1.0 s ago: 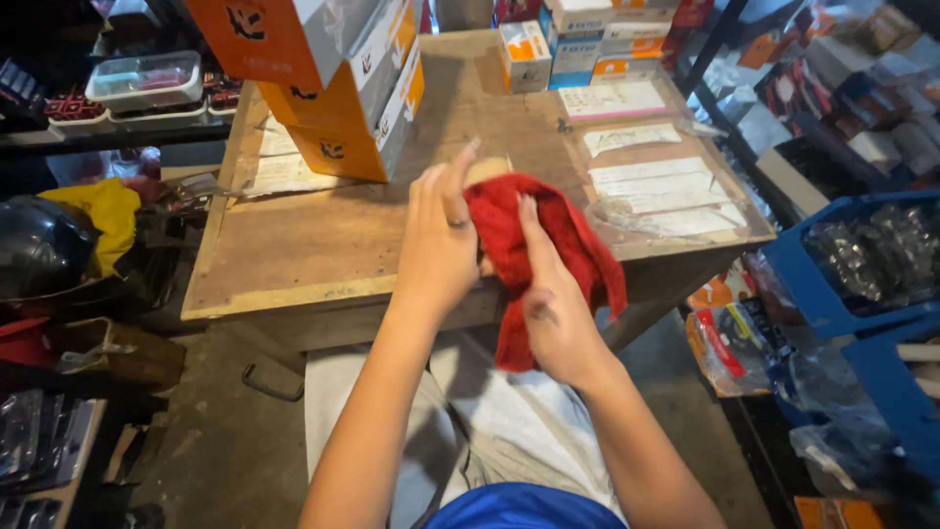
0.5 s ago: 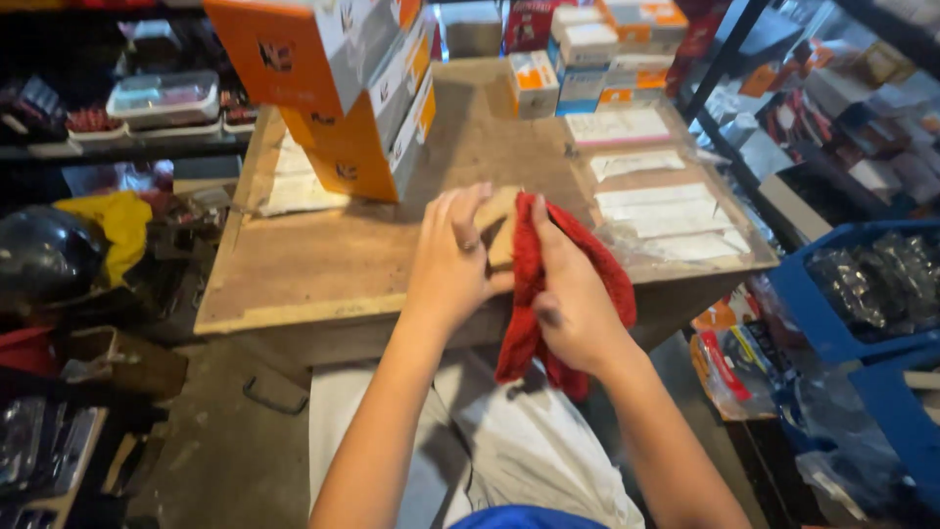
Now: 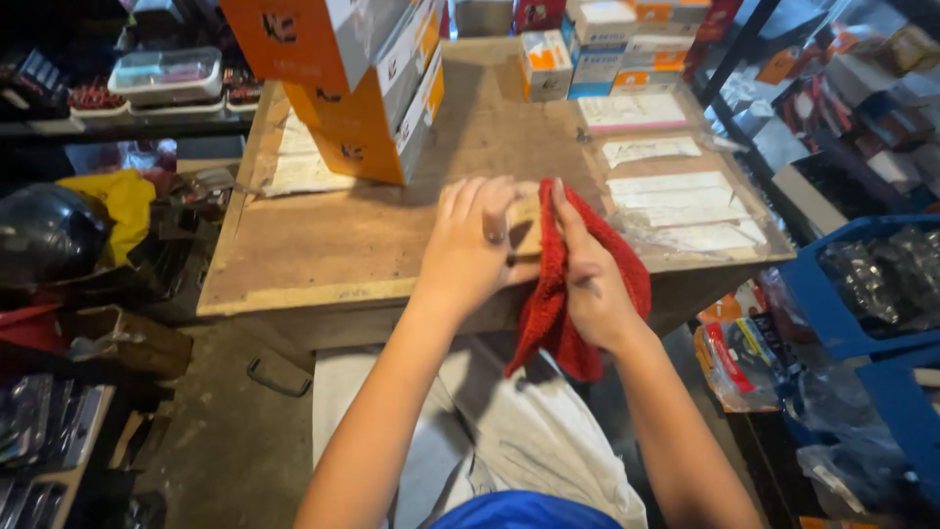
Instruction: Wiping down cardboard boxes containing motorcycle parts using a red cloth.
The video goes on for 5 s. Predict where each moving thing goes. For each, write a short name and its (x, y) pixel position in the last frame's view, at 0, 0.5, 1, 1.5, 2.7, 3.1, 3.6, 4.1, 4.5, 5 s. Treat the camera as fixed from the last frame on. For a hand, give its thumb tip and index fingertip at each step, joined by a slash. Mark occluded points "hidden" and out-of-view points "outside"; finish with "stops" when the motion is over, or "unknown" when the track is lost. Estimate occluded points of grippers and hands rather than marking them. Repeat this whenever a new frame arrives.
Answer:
small brown cardboard box: (524, 228) (506, 222) (510, 213) (472, 227) (490, 248) (500, 244) (504, 240) (510, 231) stops
red cloth: (580, 287) (632, 270) (636, 267) (636, 280) (612, 267) (604, 274) (600, 268) (605, 284) (610, 282) (610, 272)
left hand: (532, 259)/(516, 188) (531, 281)/(470, 197) (536, 262)/(486, 175) (535, 239)/(473, 179) (437, 310)/(541, 188) (514, 294)/(524, 209) (520, 291)/(519, 209) (521, 279)/(522, 200) (523, 295)/(519, 200) (529, 273)/(534, 170)
right hand: (586, 261)/(566, 181) (695, 231)/(682, 200) (708, 241)/(675, 208) (709, 254)/(674, 226) (648, 245)/(655, 211) (632, 252)/(635, 222) (523, 296)/(516, 238) (514, 310)/(515, 249) (521, 288)/(520, 229) (530, 246)/(555, 191)

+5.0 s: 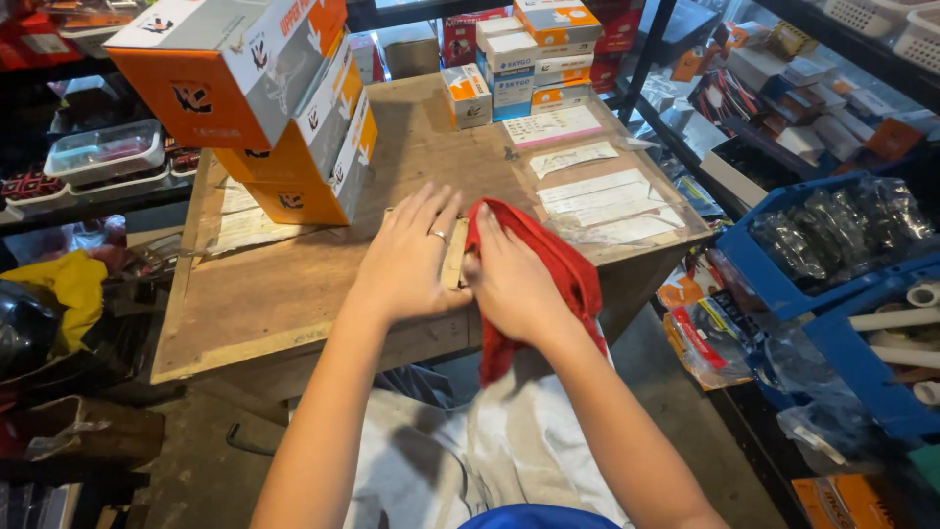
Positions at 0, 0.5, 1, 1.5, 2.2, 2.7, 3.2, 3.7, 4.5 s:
small brown cardboard box: (452, 253) (454, 255) (445, 268) (425, 285) (420, 284) (421, 283) (432, 280) (391, 269) (418, 256)
red cloth: (546, 276) (521, 265) (526, 268) (527, 268) (533, 263) (533, 264) (531, 265) stops
left hand: (472, 289)/(457, 195) (480, 288)/(456, 214) (463, 230)/(457, 232) (463, 232)/(456, 240) (461, 233)/(453, 248) (458, 221)/(456, 252) (471, 237)/(401, 189) (462, 274)/(428, 216) (444, 282)/(420, 216)
right hand: (469, 265)/(485, 210) (488, 184)/(490, 166) (464, 210)/(478, 182) (469, 235)/(467, 192) (464, 220)/(499, 183) (473, 213)/(488, 185) (475, 213)/(487, 186) (475, 215)/(488, 190) (513, 185)/(495, 196)

